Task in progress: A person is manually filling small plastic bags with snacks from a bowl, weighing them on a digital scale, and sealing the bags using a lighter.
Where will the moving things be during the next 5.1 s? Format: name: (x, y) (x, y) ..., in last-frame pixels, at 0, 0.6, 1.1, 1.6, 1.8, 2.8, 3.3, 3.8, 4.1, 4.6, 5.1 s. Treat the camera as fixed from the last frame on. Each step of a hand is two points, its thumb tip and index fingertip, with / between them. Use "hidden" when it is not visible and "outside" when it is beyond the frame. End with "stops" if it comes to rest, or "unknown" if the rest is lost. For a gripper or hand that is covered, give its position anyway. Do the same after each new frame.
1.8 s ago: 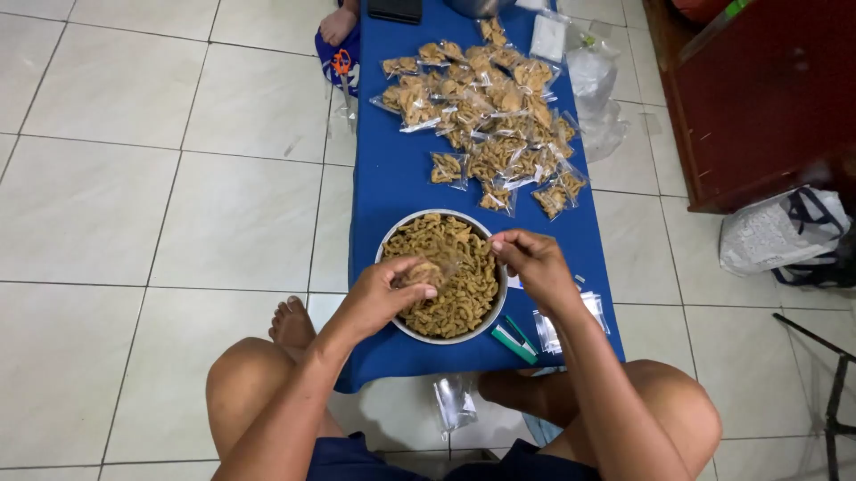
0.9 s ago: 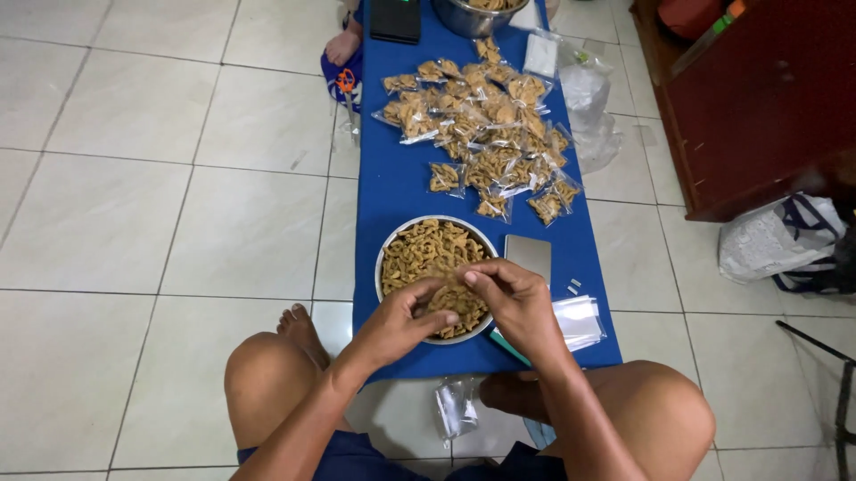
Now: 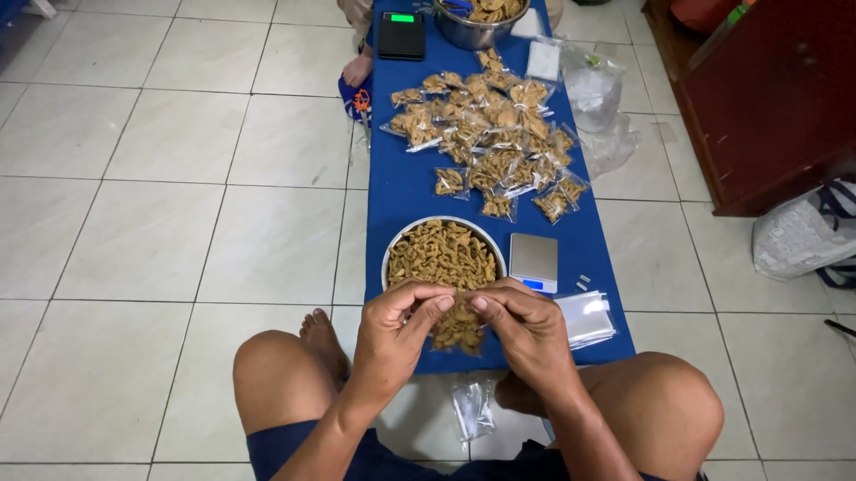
small clear bag of snacks: (456, 326) (473, 359) (468, 343) (459, 348) (463, 362) (453, 336) (462, 336) (452, 339) (441, 351) (424, 318) (412, 292)
left hand: (449, 304)/(456, 296) (448, 334)/(465, 327) (458, 327)/(460, 304) (455, 327)/(457, 323) (453, 330)/(463, 319) (440, 323)/(443, 301) (453, 335)/(458, 309) (445, 321)/(453, 318) (438, 333)/(442, 332) (420, 301)/(424, 300) (409, 276)/(415, 281)
right hand: (476, 305)/(464, 299) (502, 332)/(489, 332) (481, 340)/(482, 312) (474, 335)/(467, 325) (483, 334)/(475, 321) (493, 344)/(479, 296) (476, 322)/(472, 317) (475, 325)/(468, 319) (457, 335)/(454, 337) (504, 324)/(512, 316) (523, 339)/(529, 332)

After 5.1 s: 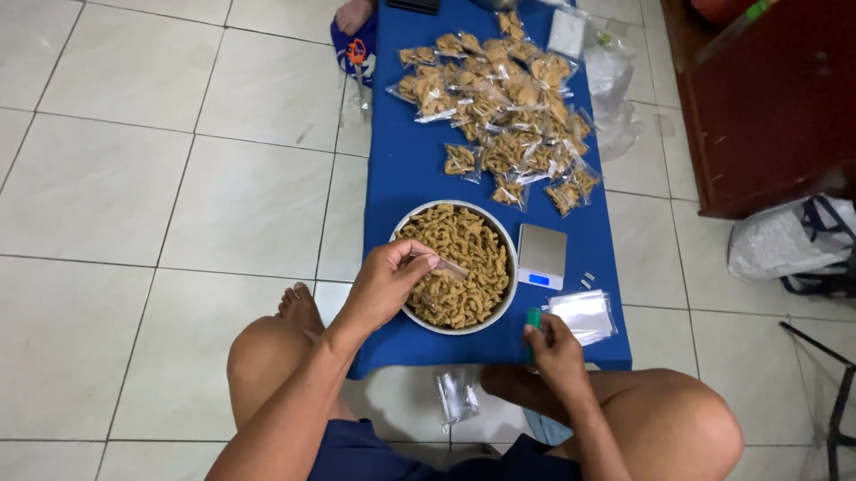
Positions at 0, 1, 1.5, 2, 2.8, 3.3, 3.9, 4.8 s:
small clear bag of snacks: (436, 279) (445, 294) (450, 298) (452, 298) (454, 298) (451, 300) (454, 301) (449, 286)
green stapler: (532, 325) (471, 287) (470, 290) (494, 287) (492, 279) (475, 291) (470, 291) (503, 320)
left hand: (434, 262)/(439, 268) (447, 263)/(453, 275) (452, 270)/(455, 280) (450, 275)/(456, 280) (449, 274)/(458, 280) (449, 278)/(457, 280) (450, 278)/(461, 275) (437, 263)/(439, 261)
right hand: (529, 330)/(533, 323) (474, 295)/(475, 285) (479, 296)/(484, 291) (479, 304)/(481, 279) (477, 291)/(480, 275) (470, 300)/(474, 283) (465, 300)/(480, 294) (489, 327)/(514, 308)

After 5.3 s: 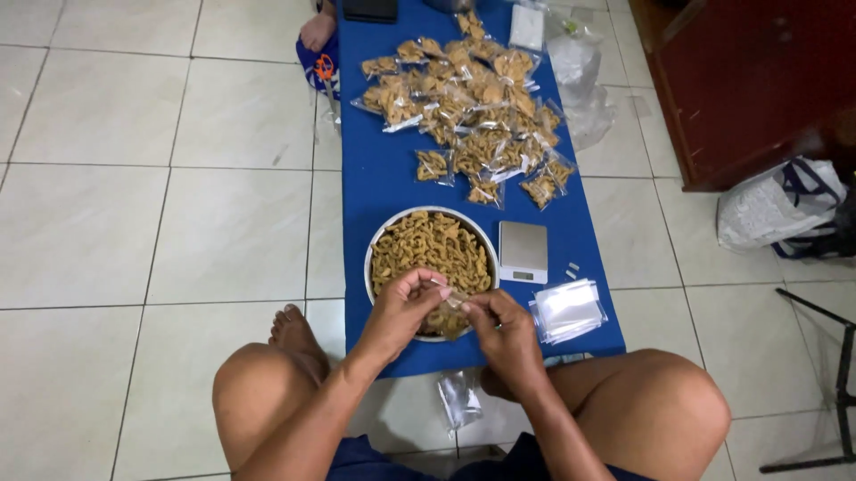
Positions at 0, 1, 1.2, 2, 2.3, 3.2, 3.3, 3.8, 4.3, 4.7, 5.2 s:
small clear bag of snacks: (448, 314) (437, 141) stops
empty clear plastic bag: hidden hidden (569, 294) (570, 299) (573, 296) (478, 240) (472, 235) (516, 217) (498, 223) (491, 225) (478, 243)
left hand: (450, 295)/(450, 284) (404, 244)/(399, 229) (398, 243)/(399, 232) (393, 251)/(394, 240) (396, 256)/(397, 244) (444, 261)/(445, 270) (450, 258)/(452, 268) (490, 261)/(485, 274) (466, 268)/(472, 278) (458, 267)/(467, 274) (462, 261)/(468, 270)
right hand: (464, 312)/(465, 307) (527, 170)/(524, 173) (582, 224)/(579, 223) (602, 294)/(599, 291) (606, 288)/(600, 287) (506, 242)/(516, 219) (473, 263)/(486, 243) (480, 251)/(481, 236) (457, 258)/(477, 248) (457, 254)/(478, 258) (481, 246)/(489, 258)

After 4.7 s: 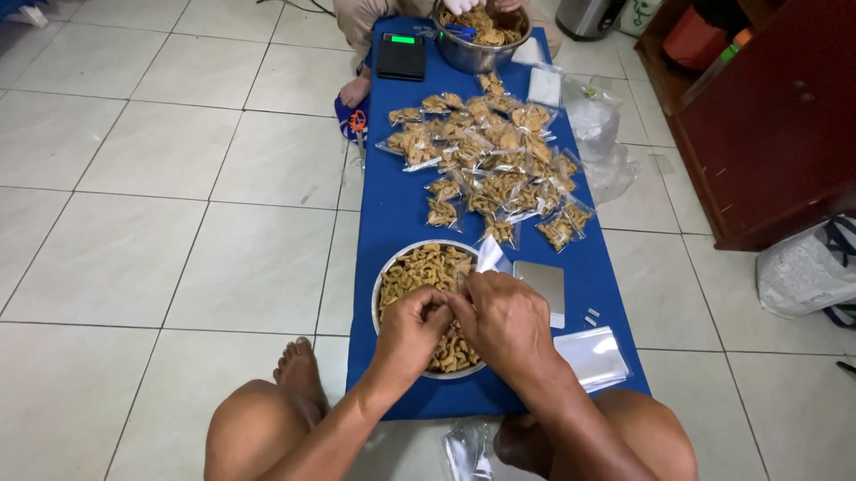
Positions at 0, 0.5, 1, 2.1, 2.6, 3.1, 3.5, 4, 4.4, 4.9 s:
empty clear plastic bag: (481, 265) (466, 282) (459, 292) (443, 286) (426, 312) (429, 313) (419, 312) (409, 316) (424, 311) (434, 314)
left hand: (447, 308)/(456, 316) (452, 302)/(458, 311) (438, 301)/(445, 308) (436, 280)/(434, 289) (456, 344)/(447, 273) (436, 330)/(438, 312) (425, 327)/(427, 308) (421, 338)/(424, 314) (435, 339)/(434, 319) (437, 314)/(445, 306)
right hand: (447, 294)/(470, 300) (472, 286)/(480, 300) (456, 309)/(443, 299) (448, 307)/(441, 305) (453, 316)/(432, 314) (475, 320)/(430, 321) (477, 295)/(468, 278) (476, 336)/(461, 307) (474, 326)/(460, 309) (459, 298)/(448, 294)

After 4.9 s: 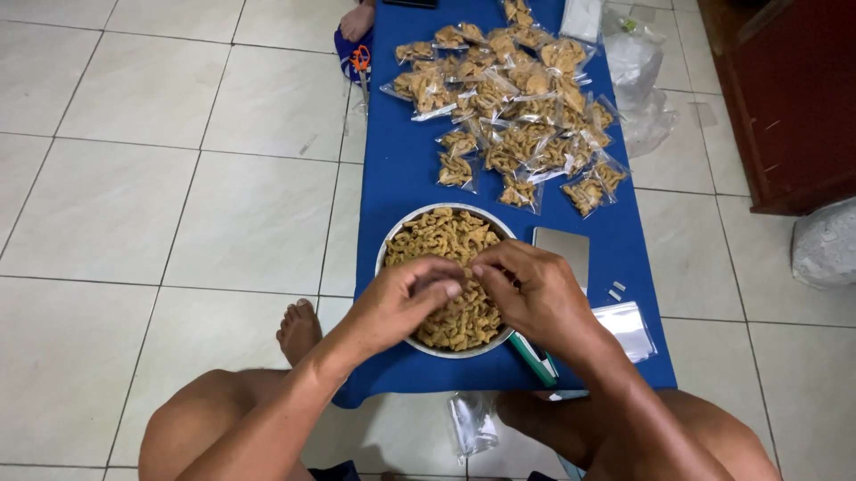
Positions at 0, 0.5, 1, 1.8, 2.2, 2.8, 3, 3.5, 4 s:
empty clear plastic bag: (452, 291) (466, 304) (468, 312) (476, 248) (476, 250) (460, 258) (460, 262) (455, 249) (461, 274)
left hand: (455, 291)/(464, 280) (466, 296)/(472, 304) (479, 297)/(477, 307) (489, 274)/(459, 271) (473, 257)/(462, 278) (442, 268)/(441, 280) (441, 268)/(435, 284) (460, 269)/(442, 289) (480, 282)/(462, 275)
right hand: (481, 272)/(468, 268) (503, 280)/(489, 284) (516, 292)/(498, 300) (493, 276)/(491, 269) (498, 265)/(486, 267) (475, 291)/(471, 297) (461, 304)/(462, 310) (455, 298)/(460, 286) (466, 310)/(467, 323)

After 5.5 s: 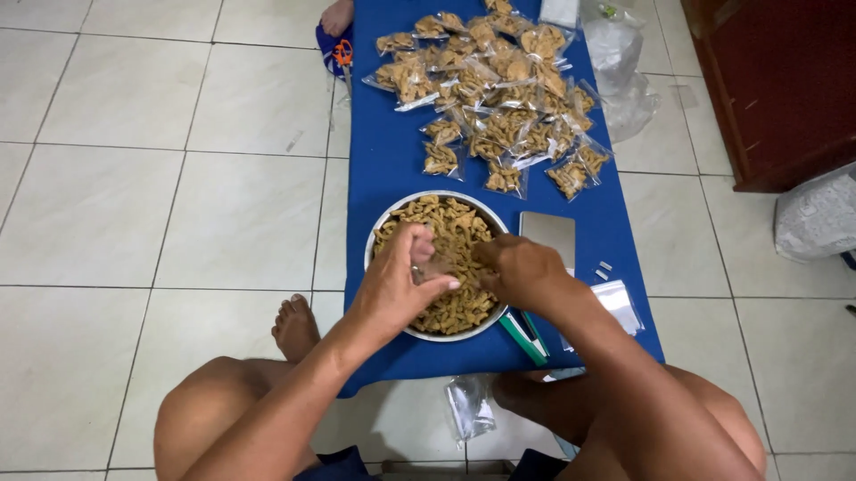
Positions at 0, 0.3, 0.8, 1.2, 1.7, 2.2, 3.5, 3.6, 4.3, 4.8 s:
empty clear plastic bag: (439, 263) (442, 260) (434, 254) (441, 258) (461, 277) (468, 287) (454, 220) (454, 220) (461, 243) (459, 238)
left hand: (455, 283)/(428, 236) (459, 281)/(435, 233) (459, 276)/(432, 227) (467, 285)/(432, 225) (456, 259)/(458, 265) (470, 268)/(467, 272) (457, 230)/(437, 252) (459, 233)/(438, 247) (480, 269)/(465, 190) (454, 256)/(457, 215)
right hand: (483, 281)/(476, 252) (485, 270)/(471, 253) (486, 259)/(476, 244) (469, 251)/(454, 249) (485, 261)/(471, 264) (498, 265)/(482, 273) (476, 245)/(471, 248) (477, 244)/(478, 244) (476, 250)/(484, 223) (454, 253)/(465, 225)

